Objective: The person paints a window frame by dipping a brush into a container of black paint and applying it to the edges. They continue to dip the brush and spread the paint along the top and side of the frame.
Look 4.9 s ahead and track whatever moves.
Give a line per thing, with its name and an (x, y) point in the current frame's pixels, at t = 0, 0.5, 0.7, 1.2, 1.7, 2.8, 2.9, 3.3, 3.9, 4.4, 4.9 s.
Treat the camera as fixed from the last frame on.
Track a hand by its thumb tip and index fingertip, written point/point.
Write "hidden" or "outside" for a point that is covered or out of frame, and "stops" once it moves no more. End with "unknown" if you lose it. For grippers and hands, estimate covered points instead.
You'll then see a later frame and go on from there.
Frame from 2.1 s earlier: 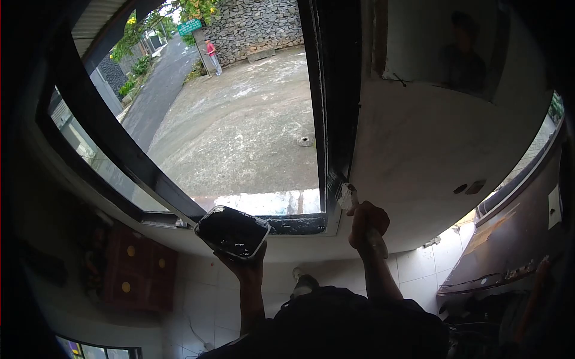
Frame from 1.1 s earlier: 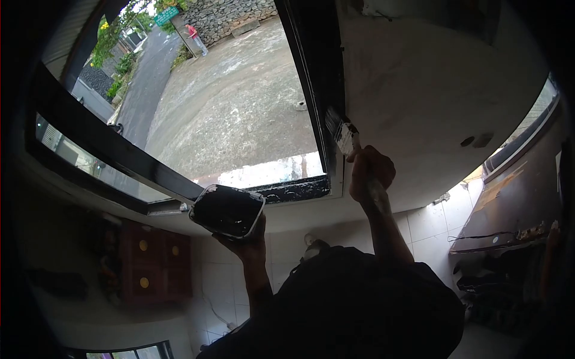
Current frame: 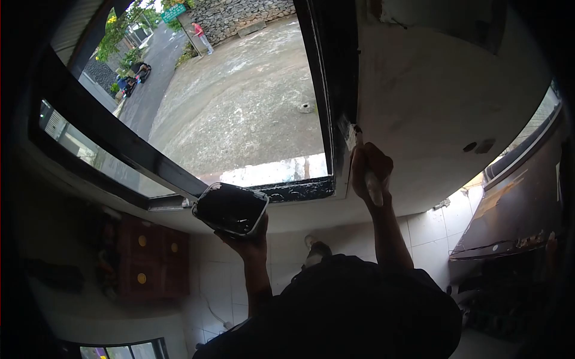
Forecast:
plastic container of black paint: (231, 209) (229, 208) (227, 209) (228, 208) (228, 209) (230, 212) (230, 212) (236, 218) (219, 232) (233, 218) (237, 221)
paintbrush: (356, 144) (368, 141) (368, 141) (367, 139) (362, 142) (350, 170) (348, 176) (347, 158) (331, 214) (321, 242) (315, 220)
left hand: (213, 232)/(230, 204) (213, 231)/(228, 204) (212, 232)/(226, 205) (212, 233)/(227, 204) (212, 232)/(228, 203) (213, 234)/(230, 207) (213, 234)/(231, 207) (216, 237)/(236, 213) (200, 246)/(220, 228) (205, 228)/(225, 209) (210, 230)/(231, 214)
right hand: (357, 149)/(356, 159) (368, 147)/(366, 157) (369, 148)/(367, 157) (369, 144)/(366, 152) (360, 150)/(356, 157) (342, 180)/(344, 184) (343, 182)/(343, 187) (347, 159)/(347, 165) (334, 208)/(336, 213) (310, 254)/(320, 243) (302, 244)/(309, 227)

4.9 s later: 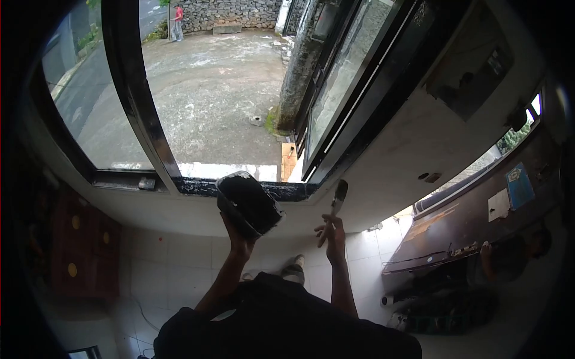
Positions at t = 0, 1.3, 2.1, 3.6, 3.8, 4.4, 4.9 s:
plastic container of black paint: (249, 205) (238, 193) (234, 195) (240, 190) (240, 190) (243, 191) (255, 203)
paintbrush: (335, 208) (346, 183) (333, 204) (344, 197) (367, 178) (316, 223) (347, 235)
left hand: (218, 212)/(237, 198) (215, 207)/(228, 191) (213, 207)/(233, 191) (216, 201)/(239, 188) (218, 199)/(237, 187) (220, 204)/(240, 186) (222, 209)/(236, 188)
right hand: (323, 229)/(325, 215) (347, 192)/(351, 190) (332, 214)/(337, 208) (341, 213)/(349, 199) (360, 198)/(371, 186) (318, 233)/(322, 224) (339, 273)/(340, 259)

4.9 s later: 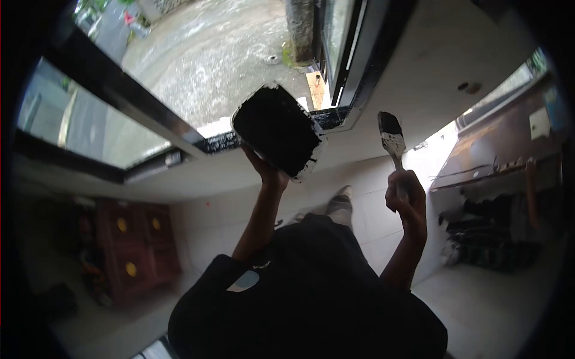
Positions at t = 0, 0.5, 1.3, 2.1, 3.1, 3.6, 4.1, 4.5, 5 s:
plastic container of black paint: (279, 131) (275, 153) hidden hidden hidden (233, 156) (306, 100) (295, 76) (283, 70)
paintbrush: (394, 148) (311, 177) (183, 182) (153, 185) (195, 187) (296, 137) (413, 113) (399, 83) (386, 91)
left hand: (241, 148)/(254, 122) (235, 169)/(260, 145) unknown
right hand: (391, 198)/(391, 180) (339, 208)/(328, 187) (200, 182)/(191, 180) (170, 191)/(157, 188) (209, 184)/(206, 184) (330, 133)/(316, 134) (429, 145)/(423, 129) (395, 108)/(408, 94) (384, 109)/(392, 99)

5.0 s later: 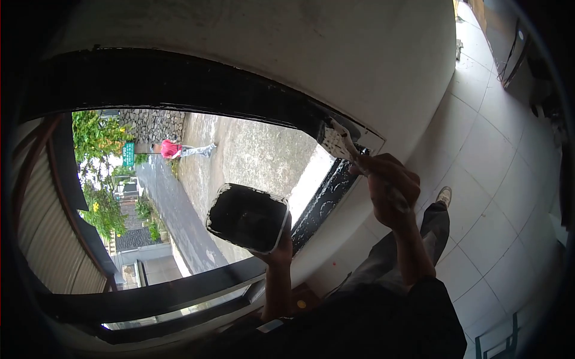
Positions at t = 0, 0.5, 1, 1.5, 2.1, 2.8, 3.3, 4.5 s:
paintbrush: (345, 147) (341, 153) (329, 137) (329, 140) (345, 146) (381, 163) (382, 157) (381, 166)
right hand: (368, 173)/(362, 156) (364, 177)/(361, 161) (368, 163)/(349, 143) (372, 162)/(350, 146) (376, 168)/(359, 154) (401, 178)/(395, 170) (393, 169)/(391, 161) (383, 181)/(385, 172)

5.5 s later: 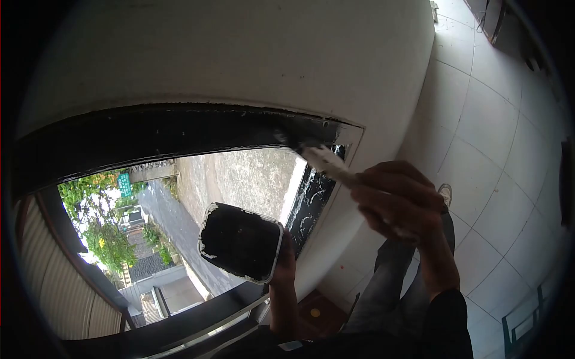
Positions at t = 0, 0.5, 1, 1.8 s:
paintbrush: (329, 165) (325, 163) (338, 162) (295, 156)
right hand: (351, 204)/(355, 189) (346, 195)/(346, 187) (359, 185)/(354, 178) (322, 189)/(317, 182)

